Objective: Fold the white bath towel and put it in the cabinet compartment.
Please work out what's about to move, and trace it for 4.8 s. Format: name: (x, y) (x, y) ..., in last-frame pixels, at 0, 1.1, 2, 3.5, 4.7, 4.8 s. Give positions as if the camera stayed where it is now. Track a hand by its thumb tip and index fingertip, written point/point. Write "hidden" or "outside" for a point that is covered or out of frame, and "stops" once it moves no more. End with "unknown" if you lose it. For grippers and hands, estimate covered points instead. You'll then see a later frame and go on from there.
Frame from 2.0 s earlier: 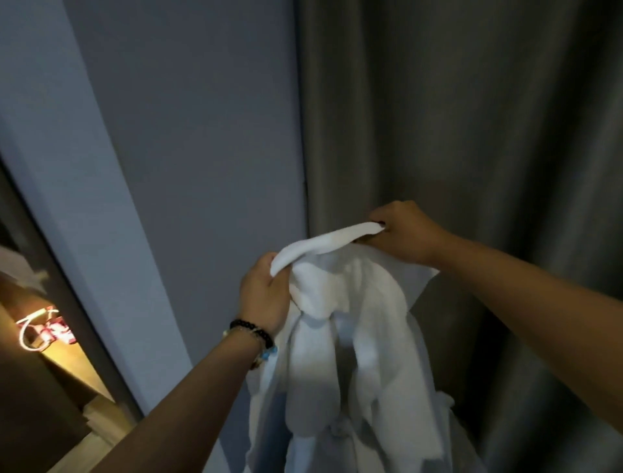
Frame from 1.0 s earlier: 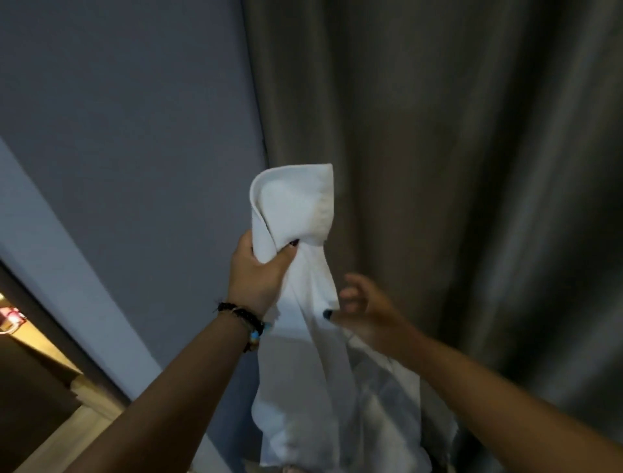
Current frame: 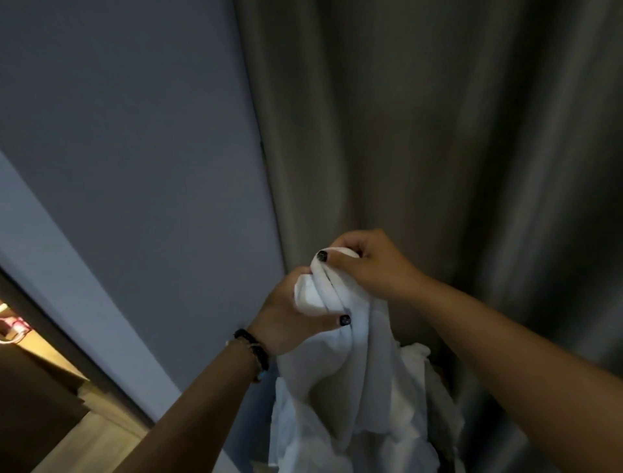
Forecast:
white bath towel: (339, 371) (313, 371) (296, 327) (176, 342) outside outside
left hand: (346, 320)/(331, 280) (312, 302)/(300, 265) (214, 212)/(209, 213) (52, 211)/(61, 201) outside outside
right hand: (323, 251)/(325, 262) (314, 253)/(316, 258) (344, 251)/(338, 261) (166, 235)/(153, 239) outside outside

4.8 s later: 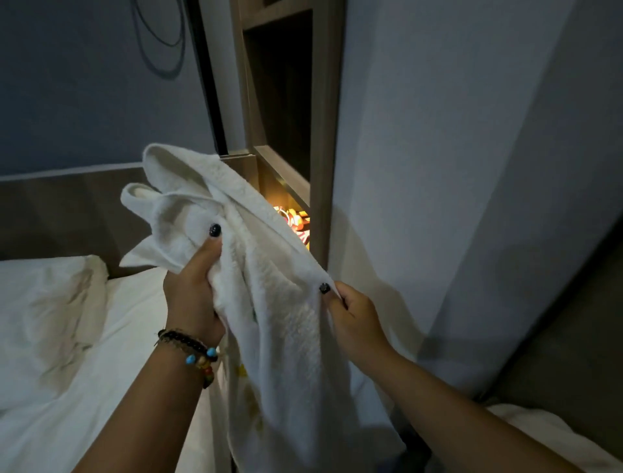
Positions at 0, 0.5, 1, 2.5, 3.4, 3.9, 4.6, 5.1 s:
white bath towel: (277, 322) (235, 273) (240, 239) (248, 183) (223, 232) (211, 205) (229, 265) (218, 253)
left hand: (218, 236)/(222, 239) (196, 223)/(189, 229) (212, 202)/(211, 215) (249, 167)/(254, 172) (226, 210)/(240, 222) (200, 166)/(218, 167) (232, 221)/(243, 228) (226, 224)/(227, 226)
right hand: (324, 285)/(323, 310) (290, 246)/(279, 243) (263, 217)/(257, 218) (256, 173)/(259, 176) (230, 216)/(235, 218) (216, 181)/(221, 185) (249, 264)/(256, 270) (236, 246)/(234, 242)

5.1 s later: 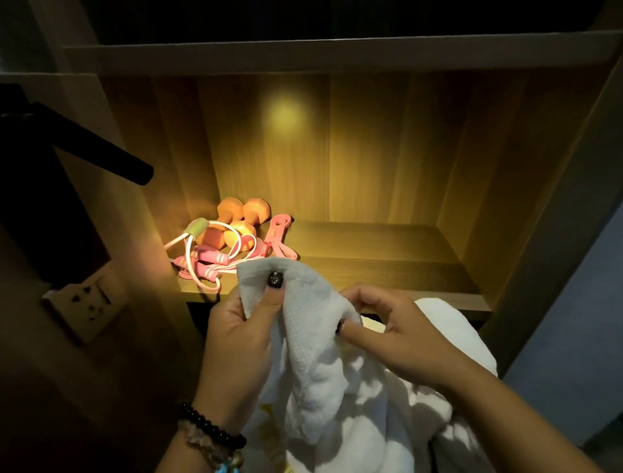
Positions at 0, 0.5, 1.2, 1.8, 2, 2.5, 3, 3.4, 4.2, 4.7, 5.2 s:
white bath towel: (355, 390) (336, 391) (364, 342) (396, 363) (391, 364) (368, 370) (384, 373) (402, 394) (411, 394) (393, 372) (382, 373)
left hand: (279, 277)/(301, 276) (208, 285)/(221, 284) (326, 198)/(326, 203) (405, 245)/(394, 239) (365, 217)/(361, 228) (302, 265)/(292, 216) (309, 254)/(305, 256) (358, 306)/(369, 257) (353, 300)/(352, 262) (335, 267)/(337, 266) (316, 271)/(314, 253)
right hand: (339, 322)/(329, 315) (356, 309)/(363, 329) (393, 246)/(384, 287) (401, 173)/(413, 232) (381, 248)/(390, 280) (401, 287)/(406, 279) (429, 306)/(423, 298) (433, 292)/(422, 287) (451, 292)/(437, 293) (447, 299)/(441, 304) (456, 297)/(469, 308)

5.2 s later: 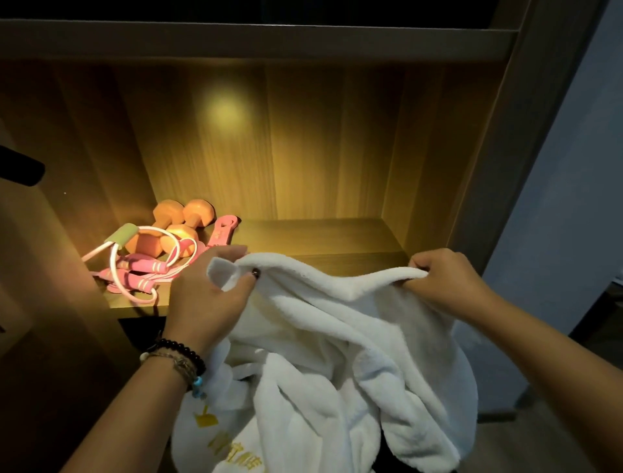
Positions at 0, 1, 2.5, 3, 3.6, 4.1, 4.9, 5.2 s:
white bath towel: (326, 366) (328, 360) (296, 405) (295, 413) (305, 405) (312, 379) (314, 91) (319, 24)
left hand: (252, 269)/(249, 251) (262, 272)/(242, 270) (242, 330)/(247, 300) (258, 322)/(264, 296) (276, 321)/(277, 299) (274, 284)/(278, 262) outside outside
right hand: (394, 282)/(405, 291) (376, 269)/(370, 242) (268, 313)/(273, 315) (273, 310)/(278, 317) (287, 310)/(289, 315) (289, 285)/(295, 284) outside outside

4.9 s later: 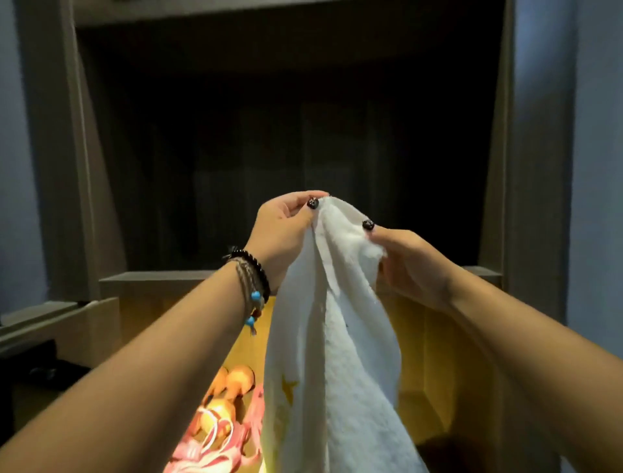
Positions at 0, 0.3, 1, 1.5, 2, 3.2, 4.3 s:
white bath towel: (336, 361) (339, 314) (348, 316) (377, 352) (365, 416) outside outside
left hand: (318, 202)/(331, 199) (320, 176)/(323, 170) (292, 177)/(299, 173) (317, 239)/(324, 244) (307, 308)/(309, 318) (253, 366)/(251, 363) (216, 388)/(227, 398)
right hand: (352, 235)/(339, 244) (332, 189)/(332, 207) (357, 218)/(370, 234) (389, 261)/(395, 281) (365, 317)/(383, 352) (355, 382)/(367, 405) (335, 464)/outside

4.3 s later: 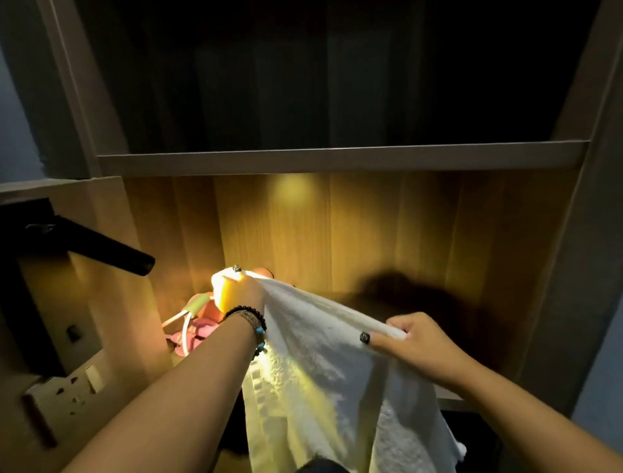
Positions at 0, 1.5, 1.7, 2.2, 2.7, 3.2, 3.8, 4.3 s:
white bath towel: (341, 390) (325, 436) (341, 457) outside outside (349, 464) (343, 446) (359, 458)
left hand: (235, 273)/(248, 282) (209, 327)/(219, 323) (257, 343)/(264, 354) (371, 439)/(367, 432) (365, 429)/(356, 430) (311, 348)/(307, 369) (269, 340)/(266, 359) (264, 363)/(267, 365)
right hand: (360, 339)/(398, 350) (369, 372)/(408, 404) (384, 383)/(414, 408) (374, 403)/(413, 426) (377, 397)/(406, 420) (373, 446)/(397, 456) (463, 454)/(460, 450) (505, 446)/(482, 433)

